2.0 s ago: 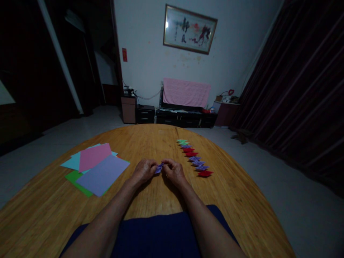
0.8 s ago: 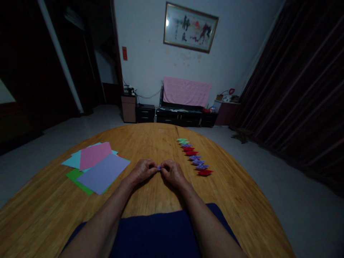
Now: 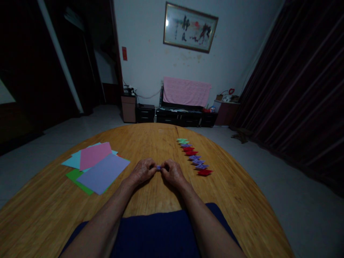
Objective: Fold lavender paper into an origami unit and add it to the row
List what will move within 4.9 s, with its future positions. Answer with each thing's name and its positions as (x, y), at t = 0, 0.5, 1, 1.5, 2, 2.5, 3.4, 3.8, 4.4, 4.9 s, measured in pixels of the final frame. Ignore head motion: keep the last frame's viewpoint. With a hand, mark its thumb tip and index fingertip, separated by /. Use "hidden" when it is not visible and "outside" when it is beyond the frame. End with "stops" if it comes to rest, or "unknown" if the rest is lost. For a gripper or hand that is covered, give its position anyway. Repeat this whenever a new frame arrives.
lavender origami unit: (159, 168) (158, 168) (159, 167) (159, 167) (160, 167) (160, 166) (159, 162) (159, 161) stops
left hand: (156, 167)/(154, 171) (150, 170)/(153, 168) (150, 167)/(150, 171) (152, 165)/(156, 160) (154, 166)/(155, 168) (156, 166)/(155, 169) (160, 164)/(159, 154) stops
right hand: (164, 169)/(162, 169) (169, 169)/(164, 166) (170, 169)/(166, 167) (170, 170)/(166, 168) (167, 168)/(163, 167) (166, 166)/(163, 167) (164, 164)/(164, 164) (163, 164)/(162, 163) (156, 167)/(157, 165) (157, 167)/(157, 166)

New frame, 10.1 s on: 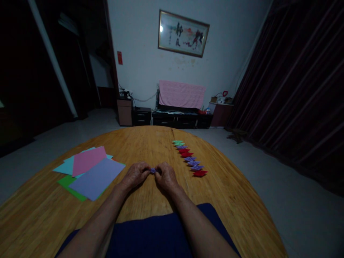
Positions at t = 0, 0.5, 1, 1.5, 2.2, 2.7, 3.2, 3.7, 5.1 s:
lavender origami unit: (153, 171) (153, 171) (154, 171) (157, 167) (163, 150) (162, 150) (171, 145) (178, 140) (181, 139)
left hand: (150, 171)/(152, 172) (149, 170)/(150, 172) (151, 171)/(152, 172) (151, 168)/(152, 170) (158, 150)/(159, 151) (158, 150)/(160, 151) (165, 145)/(168, 146) (167, 146)/(169, 141) (168, 151)/(170, 152)
right hand: (157, 172)/(155, 170) (159, 171)/(157, 170) (161, 171)/(158, 172) (164, 167)/(161, 165) (167, 157)/(165, 150) (169, 150)/(166, 149) (178, 144)/(175, 145) (186, 140)/(182, 138) (184, 141)/(185, 140)

